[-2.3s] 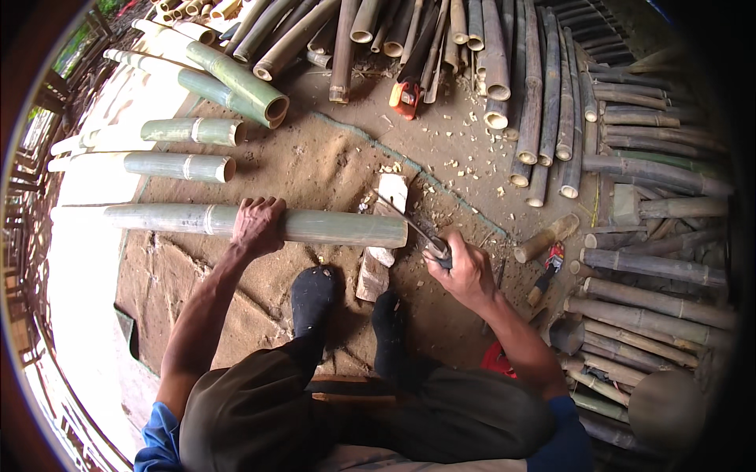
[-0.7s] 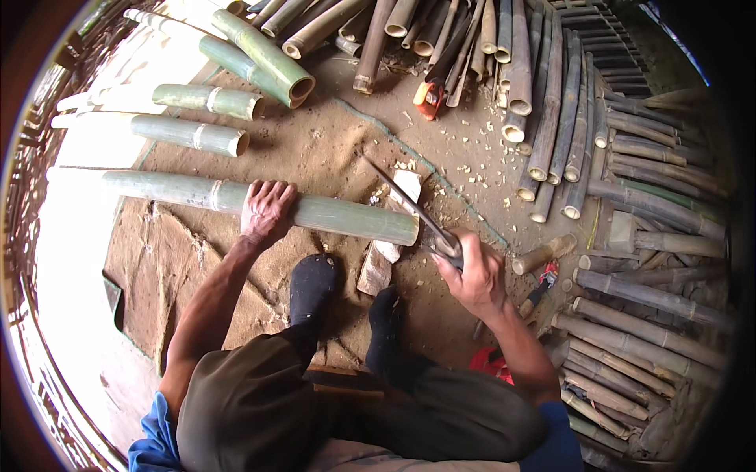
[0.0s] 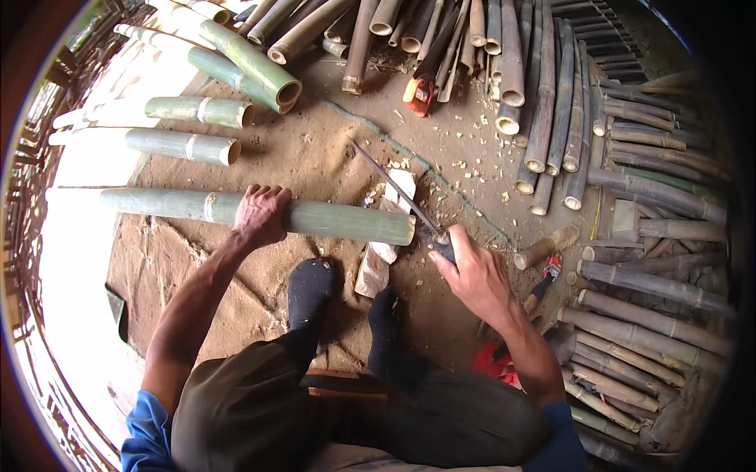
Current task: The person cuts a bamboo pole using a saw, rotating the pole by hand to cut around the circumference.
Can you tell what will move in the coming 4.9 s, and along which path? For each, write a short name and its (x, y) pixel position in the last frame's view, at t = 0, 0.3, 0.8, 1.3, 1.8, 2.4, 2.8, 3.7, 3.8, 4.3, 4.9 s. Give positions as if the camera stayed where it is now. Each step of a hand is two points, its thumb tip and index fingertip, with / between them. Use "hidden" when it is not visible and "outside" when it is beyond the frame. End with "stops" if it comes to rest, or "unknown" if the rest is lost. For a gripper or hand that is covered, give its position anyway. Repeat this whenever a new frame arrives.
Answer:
green bamboo pole: (233, 209) (238, 212) (237, 209) (234, 211) (236, 212) (237, 211) (239, 210) (236, 214) (234, 214) (242, 217) (248, 211)
machete with dark handle: (406, 198) (428, 234) (410, 212) (403, 197) (404, 201) (422, 223) (421, 225) (433, 226) (436, 227) (451, 227) (455, 260)
left hand: (280, 227)/(287, 207) (284, 219)/(291, 200) (287, 224)/(293, 198) (283, 229)/(288, 206) (286, 219)/(290, 203) (292, 213)/(291, 198) (282, 235)/(288, 208) (288, 214)/(289, 201) (287, 210)/(286, 198) (281, 212)/(282, 204) (272, 216)/(274, 201)
right hand: (439, 256)/(456, 245) (454, 266)/(467, 254) (439, 258)/(455, 245) (432, 257)/(451, 241) (429, 255)/(445, 237) (435, 266)/(449, 252) (438, 255)/(451, 244) (452, 261)/(463, 253) (457, 258)/(467, 251) (446, 272)/(462, 267) (520, 406)/(392, 457)

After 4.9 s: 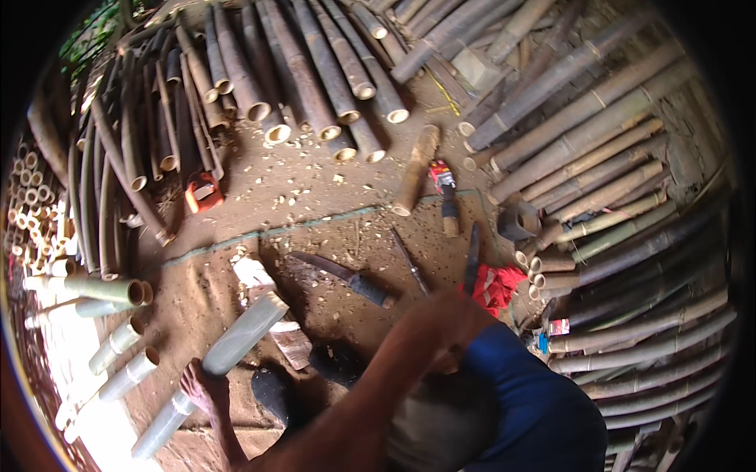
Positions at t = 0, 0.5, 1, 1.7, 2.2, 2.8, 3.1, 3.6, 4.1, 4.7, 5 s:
green bamboo pole: (203, 378) (200, 385) (187, 396) (180, 396) (138, 384) (122, 393) (115, 399) (116, 406) stops
left hand: (211, 371)/(202, 361) (214, 367)/(204, 359) (190, 387)/(180, 396) (160, 390)/(167, 390) (160, 373)/(144, 392) (174, 339)/(143, 349) (153, 352)/(129, 362) (196, 390)/(179, 398) stops
right hand: outside outside (258, 314)/(239, 280) (282, 341)/(252, 313) (281, 359)/(262, 339) (302, 360)/(288, 345) (306, 360)/(294, 346) (280, 344)/(267, 323) (162, 306)/(170, 273) (157, 293)/(170, 258) (158, 292)/(174, 285)

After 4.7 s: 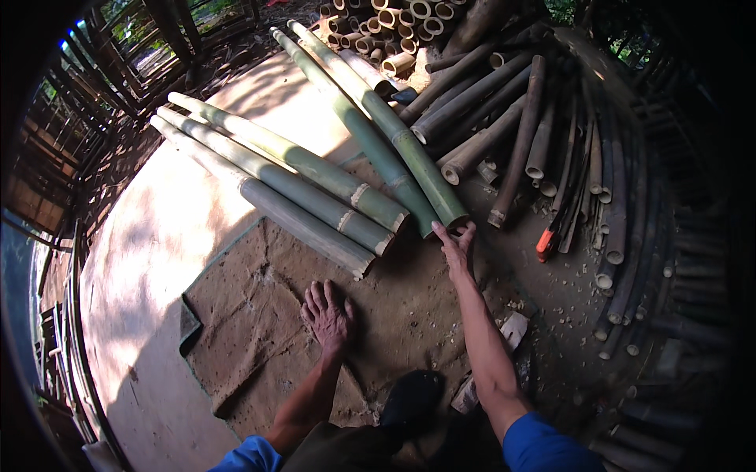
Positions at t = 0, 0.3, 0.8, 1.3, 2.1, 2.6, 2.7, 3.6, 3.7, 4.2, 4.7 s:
machete with dark handle: (536, 389) (536, 389) (536, 389) (536, 389) (536, 389) (536, 389) (536, 389) (536, 389) (536, 389) (536, 389) (532, 363)
green bamboo pole: (354, 120) (354, 120) (358, 121) (361, 123) (410, 223) (401, 297) (379, 313) (392, 312) (399, 319) (391, 310) (391, 309)
yellowish-green bamboo pole: (380, 112) (373, 133) stops
right hand: (434, 226)/(462, 221) (432, 224)/(441, 236) (431, 215)/(433, 229) (404, 200)/(412, 221) (527, 411)/(537, 360) (548, 433)/(572, 405) (532, 425)/(551, 397) (502, 388)/(521, 360) (492, 384)/(512, 356) (528, 396)/(543, 388) (514, 390)/(521, 381)

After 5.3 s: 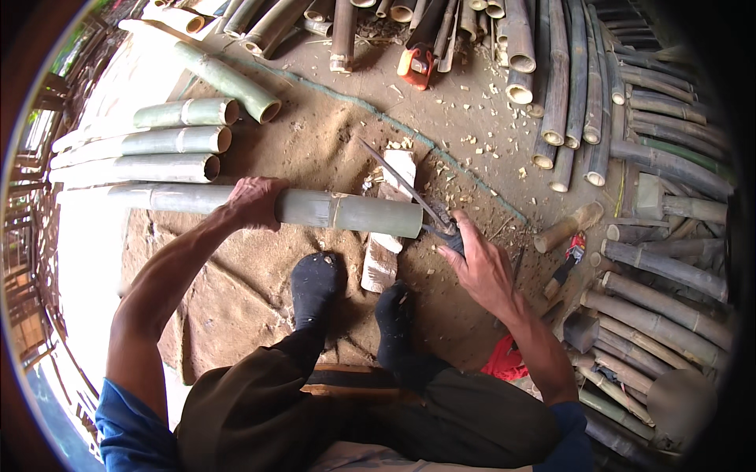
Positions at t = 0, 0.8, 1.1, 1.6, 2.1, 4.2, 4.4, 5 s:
machete with dark handle: (413, 195) (396, 196) (436, 208) (589, 334) (530, 294) (430, 213) (412, 194) (432, 213)
green bamboo pole: (267, 204) (263, 204) (261, 197) (246, 199) (246, 199) (258, 199) stops
left hand: (274, 226)/(284, 196) (278, 220)/(284, 195) (280, 214)/(286, 188) (240, 184)/(259, 127) (296, 205)/(308, 162) (283, 199)/(284, 183) stops
right hand: (441, 249)/(457, 212) (436, 242)/(453, 226) (455, 246)/(469, 234) (575, 368)/(595, 348) (534, 333)/(550, 301) (460, 252)/(470, 240) (457, 256)/(467, 233) (463, 248)/(473, 236)

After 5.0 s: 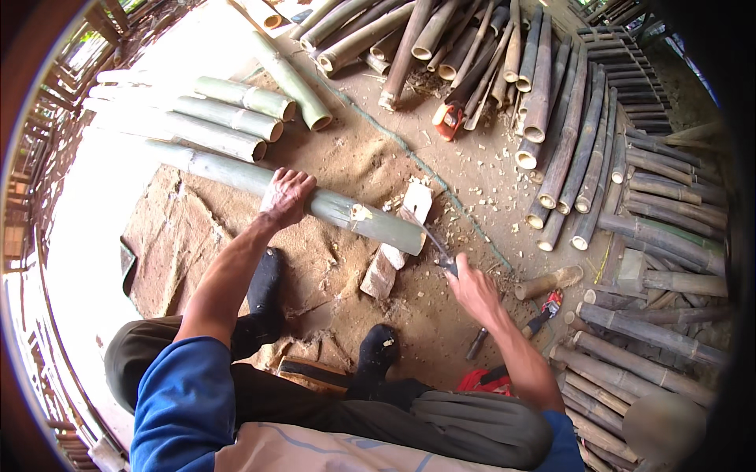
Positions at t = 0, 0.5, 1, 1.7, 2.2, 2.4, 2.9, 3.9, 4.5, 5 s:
machete with dark handle: (431, 238) (435, 212) (413, 214) (434, 238) (441, 247) (415, 213) (432, 235) (442, 239) (414, 203) (436, 212)
green bamboo pole: (283, 191) (286, 189) (283, 190) (286, 187) (289, 194) (281, 190) (284, 192) (287, 195) (284, 192) (264, 188)
left hand: (306, 199)/(309, 186) (300, 202)/(309, 185) (299, 214)/(312, 187) (305, 214)/(315, 192) (305, 211)/(314, 187) (301, 208)/(310, 188) (306, 204)/(316, 189) (302, 218)/(310, 194) (302, 204)/(310, 187) (307, 205)/(314, 189)
right hand: (451, 273)/(461, 265) (452, 260)/(464, 248) (439, 263)/(452, 253) (450, 267)/(462, 259) (460, 271)/(470, 262) (440, 267)/(454, 257) (449, 276)/(462, 265) (459, 271)/(469, 263) (435, 263)/(451, 250) (441, 258)/(453, 249)

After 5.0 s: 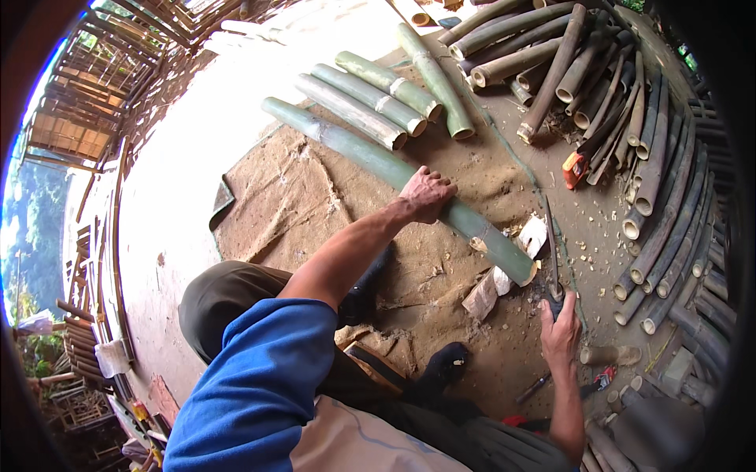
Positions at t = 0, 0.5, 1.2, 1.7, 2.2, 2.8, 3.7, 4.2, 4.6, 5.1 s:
machete with dark handle: (553, 257) (551, 271) (545, 256) (547, 251) (552, 286) (543, 281) (541, 259) (538, 257) (547, 255) (553, 256)
green bamboo pole: (402, 177) (412, 186) (415, 192) stops
left hand: (434, 207)/(445, 195) (420, 216)/(432, 200) (423, 207)/(437, 195) (429, 205)/(439, 191) (415, 216)/(431, 198) (424, 206)/(438, 194) (421, 218)/(439, 194) (414, 219)/(428, 200) (416, 215)/(430, 199) (425, 208)/(436, 195)
right hand: (542, 302)/(555, 297) (549, 309)/(559, 300) (546, 302)/(556, 299) (543, 297)/(554, 293) (546, 312)/(558, 310) (551, 316)/(561, 312) (544, 305)/(558, 302) (541, 312)/(554, 305) (551, 306)/(564, 306) (550, 307)/(562, 303)

